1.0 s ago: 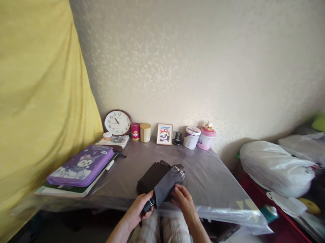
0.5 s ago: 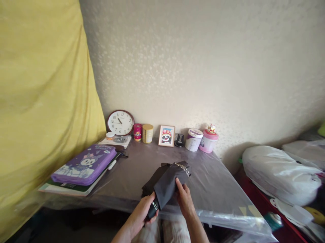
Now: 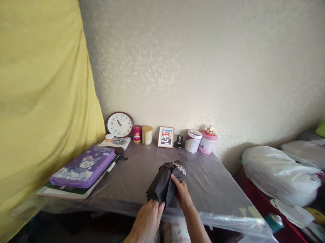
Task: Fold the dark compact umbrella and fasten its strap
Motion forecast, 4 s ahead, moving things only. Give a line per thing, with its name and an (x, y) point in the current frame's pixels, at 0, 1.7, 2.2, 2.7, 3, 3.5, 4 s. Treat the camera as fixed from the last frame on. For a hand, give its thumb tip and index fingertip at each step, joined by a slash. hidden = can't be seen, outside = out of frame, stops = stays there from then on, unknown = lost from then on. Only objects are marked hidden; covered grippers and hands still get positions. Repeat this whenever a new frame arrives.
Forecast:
dark compact folding umbrella: (166, 184) (166, 187) (167, 188) (167, 188) (168, 189) (166, 194) (165, 196)
left hand: (162, 204)/(163, 208) (160, 217)/(157, 210) unknown
right hand: (172, 176)/(171, 175) (170, 175)/(170, 172) (171, 176)/(169, 174) (170, 178)/(171, 175) (169, 180)/(171, 176) (169, 181)/(168, 179) (167, 181)/(165, 180)

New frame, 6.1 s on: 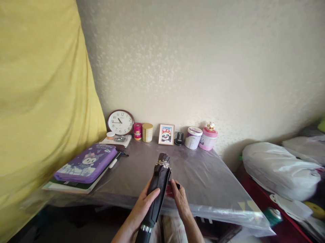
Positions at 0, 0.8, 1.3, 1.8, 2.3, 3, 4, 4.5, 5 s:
dark compact folding umbrella: (157, 190) (159, 193) (160, 192) (160, 189) (161, 188) (161, 189) (165, 191) stops
left hand: (158, 188)/(158, 176) (163, 192)/(165, 177) (162, 197)/(163, 179) (160, 198)/(159, 177) (159, 199)/(156, 178) (162, 197)/(160, 180) (164, 211)/(161, 208) (163, 210)/(158, 201) (161, 211)/(157, 197)
right hand: (172, 180)/(168, 186) (172, 185)/(173, 185) (174, 185)/(173, 185) (168, 184)/(165, 185) (167, 183)/(162, 183) (173, 178)/(171, 175) unknown

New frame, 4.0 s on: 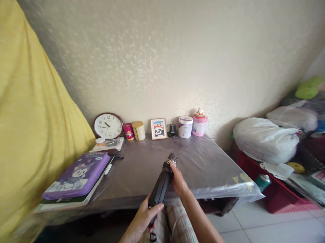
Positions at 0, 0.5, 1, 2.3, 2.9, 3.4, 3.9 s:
left hand: (163, 203)/(161, 200) (162, 202)/(158, 195) (161, 203)/(157, 190) (161, 204)/(156, 188) (160, 204)/(156, 188) (157, 202)/(153, 186) (157, 205)/(154, 187)

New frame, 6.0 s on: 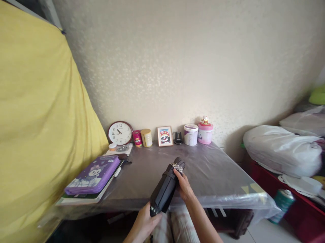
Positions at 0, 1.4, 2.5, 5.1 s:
dark compact folding umbrella: (166, 188) (159, 180) (160, 185) (171, 179)
left hand: (159, 213)/(158, 210) (153, 195)/(151, 202) (150, 206)/(146, 184) (149, 187)/(149, 200)
right hand: (174, 169)/(173, 169) (187, 176)/(186, 177) (173, 184)/(170, 177) (192, 170)/(188, 169)

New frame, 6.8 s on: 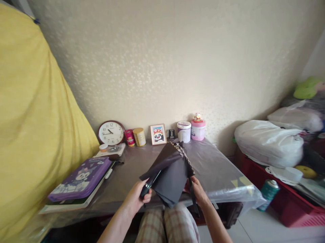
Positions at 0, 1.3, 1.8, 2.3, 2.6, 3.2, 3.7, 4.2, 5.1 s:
dark compact folding umbrella: (169, 174) (183, 194) (185, 193) (178, 192) (170, 193) (169, 190) (175, 187) (190, 183) (183, 177)
left hand: (150, 176)/(148, 187) (158, 197)/(160, 216) (155, 199)/(156, 219) (153, 196)/(155, 213) (152, 198)/(156, 213) (152, 198)/(155, 211) (151, 193)/(152, 208) (156, 183)/(163, 195) (164, 197)/(164, 195)

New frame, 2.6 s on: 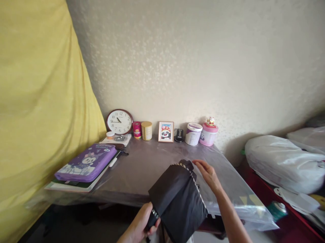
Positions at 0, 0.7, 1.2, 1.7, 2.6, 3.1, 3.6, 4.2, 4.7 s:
dark compact folding umbrella: (177, 198) (177, 196) (184, 194) (202, 194) (195, 186) (166, 176) stops
left hand: (157, 199)/(160, 216) (156, 199)/(159, 214) (158, 194)/(158, 212) (165, 185)/(170, 200) (174, 204)/(173, 201) (150, 186)/(147, 187) (147, 187)/(149, 176) stops
right hand: (196, 164)/(192, 163) (187, 166)/(186, 165) (207, 173)/(201, 169) (219, 173)/(217, 170) (205, 156)/(204, 152) (178, 164)/(177, 160) (184, 178)/(182, 165) (185, 178)/(180, 169) (185, 165)/(179, 161)

